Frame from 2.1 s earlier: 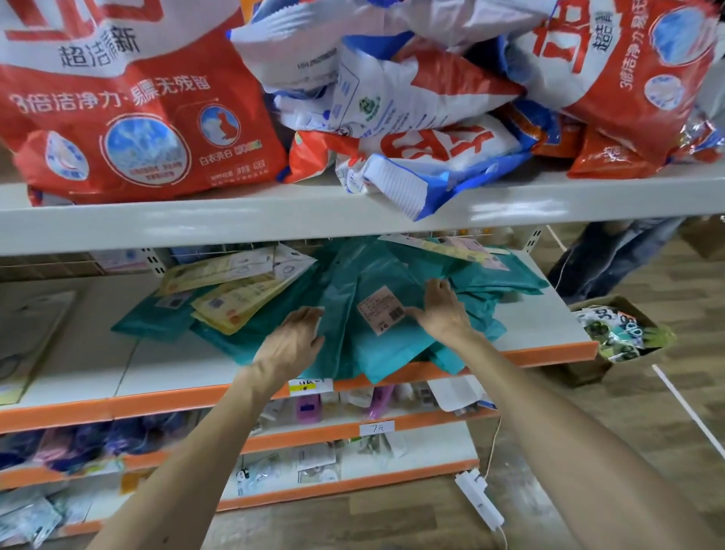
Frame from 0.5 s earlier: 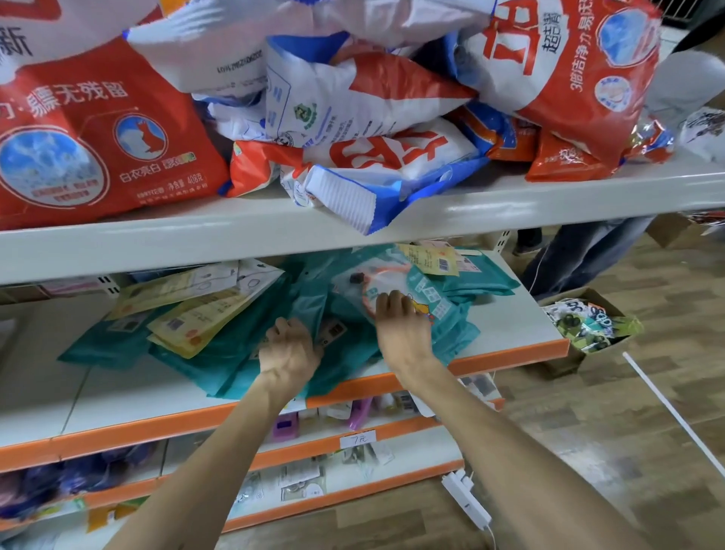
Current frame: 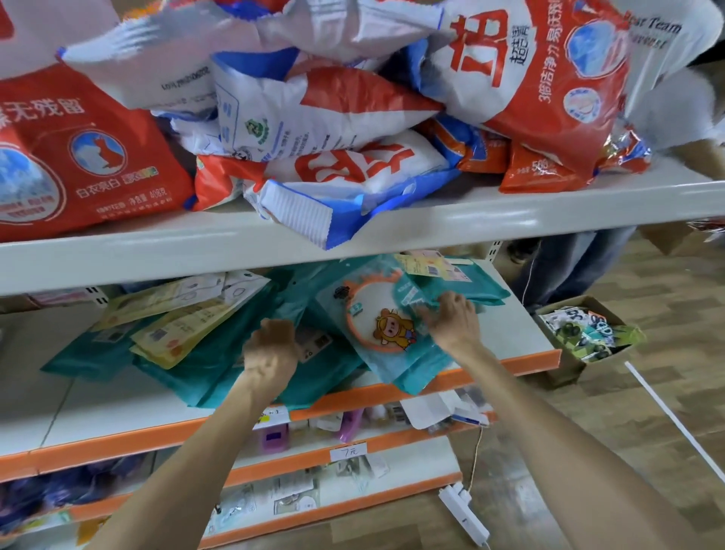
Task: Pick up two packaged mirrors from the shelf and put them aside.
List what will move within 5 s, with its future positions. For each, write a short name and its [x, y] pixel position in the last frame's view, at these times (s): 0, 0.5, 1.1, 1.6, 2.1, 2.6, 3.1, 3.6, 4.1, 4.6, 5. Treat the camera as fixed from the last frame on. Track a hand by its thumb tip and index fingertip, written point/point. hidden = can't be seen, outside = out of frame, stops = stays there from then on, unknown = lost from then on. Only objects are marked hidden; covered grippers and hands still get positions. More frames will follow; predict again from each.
teal packaged mirror with orange rim: [379, 315] [382, 314] [379, 317] [373, 316] [328, 401] outside outside outside outside outside outside
teal packaged mirror with yellow rim: [278, 312] [254, 332] [265, 335] [244, 338] [121, 481] outside outside outside outside outside outside
left hand: [289, 346]/[279, 335] [228, 292]/[225, 305] [239, 318]/[232, 327] [213, 318]/[207, 325] [64, 482]/[58, 495] outside unknown
right hand: [421, 303]/[437, 306] [405, 296]/[417, 303] [400, 300]/[411, 306] [404, 300]/[409, 299] [364, 400]/[373, 398] outside outside outside outside outside outside

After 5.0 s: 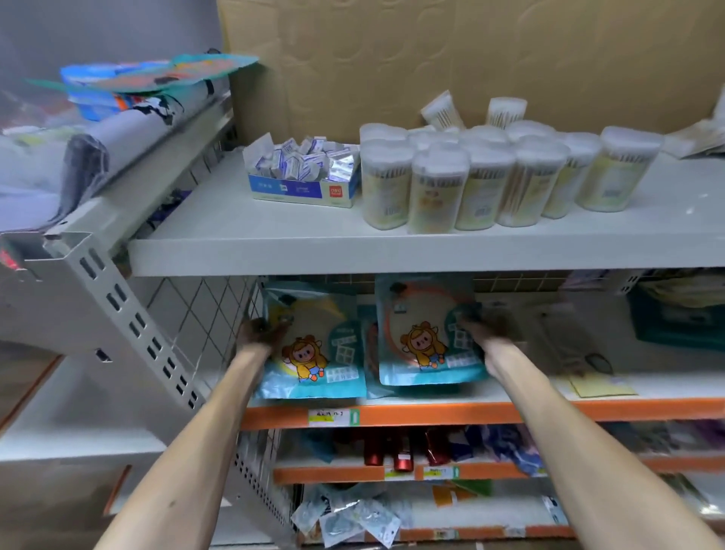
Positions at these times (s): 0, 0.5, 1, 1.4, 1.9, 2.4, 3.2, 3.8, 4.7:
teal packaged mirror with orange rim: [428, 329] [416, 334] [410, 342] [402, 349] [400, 345] [400, 345] [400, 345] hidden hidden
teal packaged mirror with yellow rim: [312, 341] [315, 352] [321, 354] [313, 353] [313, 353] [313, 353] hidden hidden hidden
left hand: [293, 318]/[285, 324] [297, 332]/[286, 339] [306, 335]/[291, 314] [337, 345]/[331, 322] [362, 349]/[358, 296] [482, 467]/[489, 388] outside outside outside
right hand: [455, 315]/[461, 320] [443, 325]/[449, 331] [432, 325]/[437, 331] [429, 336]/[444, 335] [403, 340]/[415, 294] [533, 476]/[555, 404] outside outside outside

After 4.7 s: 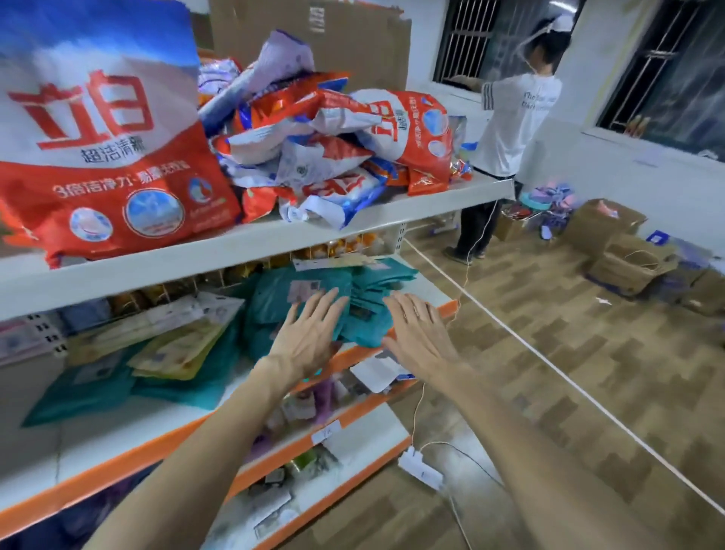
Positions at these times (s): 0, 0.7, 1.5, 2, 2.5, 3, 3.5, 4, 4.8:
teal packaged mirror with orange rim: [300, 295] [300, 295] [308, 284] [329, 299] [315, 303] [310, 304] [312, 308] [309, 312] [309, 329]
hand mirror in yellow-white package: [187, 338] [187, 338] [187, 338] [187, 338] [191, 334] [206, 332] [227, 315] [230, 342] [189, 390]
left hand: [342, 338]/[342, 293] [278, 353]/[263, 313] [272, 324]/[262, 299] [258, 346]/[253, 321] [208, 361]/[189, 346] [213, 337]/[208, 337] [211, 299]/[209, 304] [231, 336]/[223, 342] [180, 392]/[183, 397]
right hand: [384, 346]/[392, 303] [341, 326]/[343, 295] [330, 266]/[331, 265] [354, 291]/[353, 295] [337, 295]/[346, 303] [329, 294]/[335, 303] [330, 297]/[333, 300] [328, 299]/[334, 305] [338, 320]/[344, 325]

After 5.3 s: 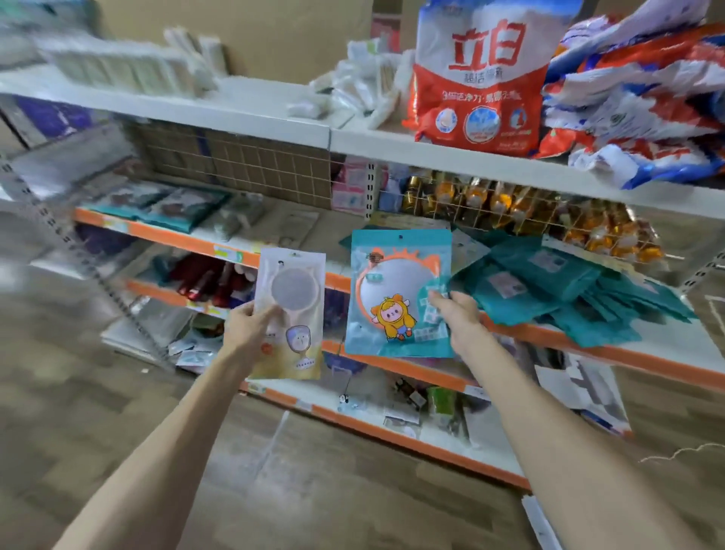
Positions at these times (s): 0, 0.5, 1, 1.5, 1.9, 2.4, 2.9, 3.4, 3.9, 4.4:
teal packaged mirror with orange rim: [400, 293] [215, 271] [174, 239] [184, 199] [203, 195] [256, 212] [318, 217] [331, 217] [328, 216] [285, 204]
hand mirror in yellow-white package: [289, 313] [70, 298] [56, 256] [91, 193] [116, 181] [189, 188] [244, 205] [269, 220] [279, 229] [263, 222]
left hand: [280, 310]/[279, 318] [74, 293]/[66, 309] [61, 254]/[61, 263] [96, 195]/[90, 201] [123, 184]/[119, 189] [200, 193]/[194, 195] [247, 205]/[244, 206] [272, 217]/[268, 213] [279, 228]/[273, 224] [230, 199]/[231, 169]
right hand: [429, 294]/[429, 299] [255, 273]/[253, 274] [210, 242]/[211, 246] [209, 203]/[225, 213] [227, 207]/[244, 216] [288, 229]/[289, 234] [342, 233]/[353, 239] [360, 227]/[360, 231] [356, 226]/[356, 228] [314, 209]/[320, 213]

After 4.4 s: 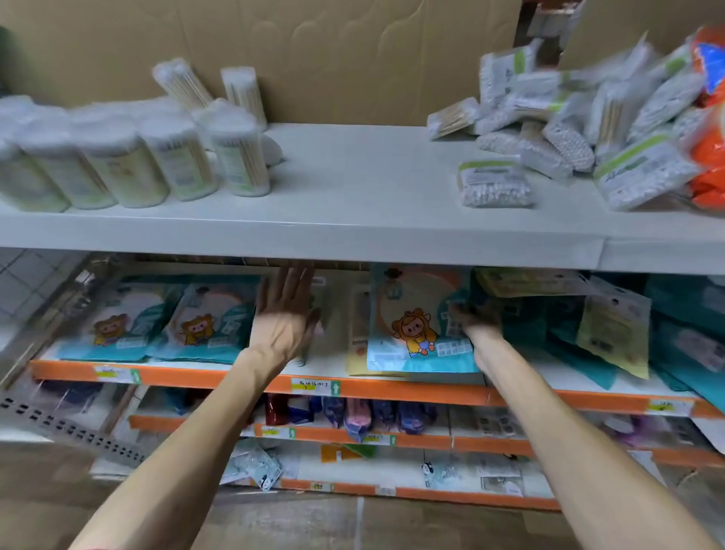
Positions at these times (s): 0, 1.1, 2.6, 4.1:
teal packaged mirror with orange rim: [421, 318] [162, 325] [97, 339] hidden
left hand: [315, 314]/[307, 269] [57, 343]/[56, 308] [185, 383]/[204, 327] outside
right hand: [447, 305]/[455, 309] [211, 324]/[220, 328] [236, 406]/[257, 342] outside

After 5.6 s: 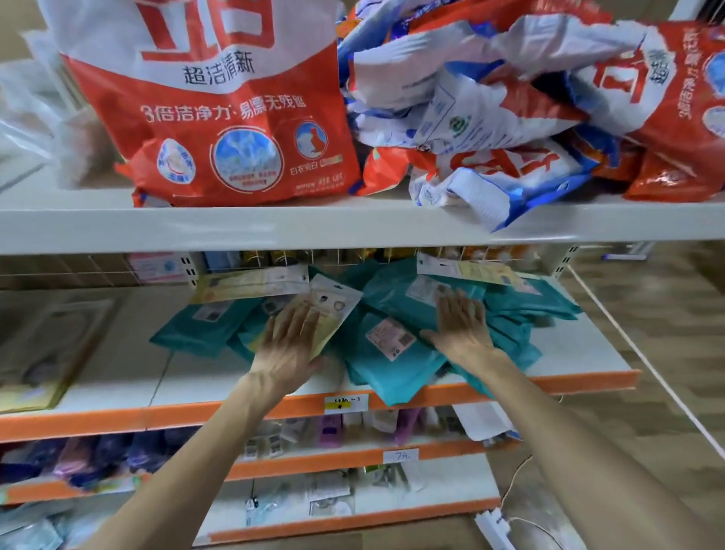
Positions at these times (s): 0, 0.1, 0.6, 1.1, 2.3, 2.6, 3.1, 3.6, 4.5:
hand mirror in yellow-white package: [312, 314] [312, 314] [308, 317] [307, 320] [319, 311] [293, 344] [309, 342] [254, 349] outside
teal packaged mirror with white rim: [419, 295] [419, 295] [424, 308] [423, 309] [428, 345] [428, 342] [415, 348] [408, 328] [120, 440]
left hand: [323, 366]/[309, 325] [324, 369]/[309, 335] [320, 354]/[311, 324] [310, 351]/[309, 322] [318, 304]/[315, 315] [283, 339]/[283, 339] [301, 325]/[300, 324] [239, 344]/[234, 352] outside
right hand: [423, 334]/[440, 294] [416, 329]/[435, 288] [455, 358]/[446, 347] [468, 272]/[466, 289] [457, 335]/[461, 339] [451, 327]/[460, 334] [438, 334]/[449, 342] [448, 326]/[459, 346] [135, 440]/[140, 453]

